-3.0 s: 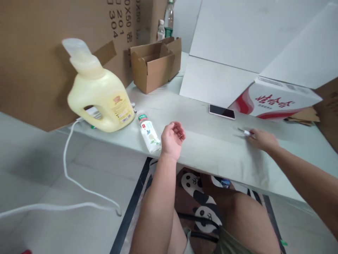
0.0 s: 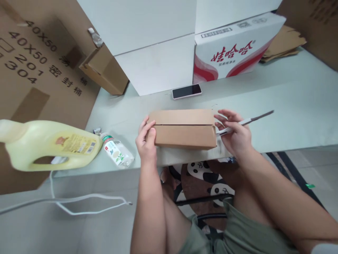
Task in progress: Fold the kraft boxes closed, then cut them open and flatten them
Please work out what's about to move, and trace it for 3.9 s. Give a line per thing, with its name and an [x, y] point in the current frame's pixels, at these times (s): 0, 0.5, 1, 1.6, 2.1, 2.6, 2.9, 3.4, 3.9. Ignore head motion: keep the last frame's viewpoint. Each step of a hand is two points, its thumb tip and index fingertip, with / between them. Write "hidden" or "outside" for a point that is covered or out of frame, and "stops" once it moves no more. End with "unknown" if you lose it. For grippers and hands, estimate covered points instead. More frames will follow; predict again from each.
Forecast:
small kraft cardboard box: [183, 129] [172, 112] [200, 116] [203, 125] [199, 128] [195, 130] [194, 130] [189, 130] [191, 130]
white utility knife: [240, 124] [222, 139] [247, 137] [228, 136] [230, 120] [251, 117] [233, 146] [228, 146] [220, 144]
left hand: [152, 127]/[153, 122] [151, 127]/[162, 129] unknown
right hand: [220, 124]/[217, 117] [206, 137]/[205, 115] [219, 141]/[208, 122] [211, 137]/[200, 131] [227, 114]/[233, 115] [243, 114]/[236, 110] [219, 145]/[205, 130] [208, 140]/[200, 132] [203, 136]/[197, 131]

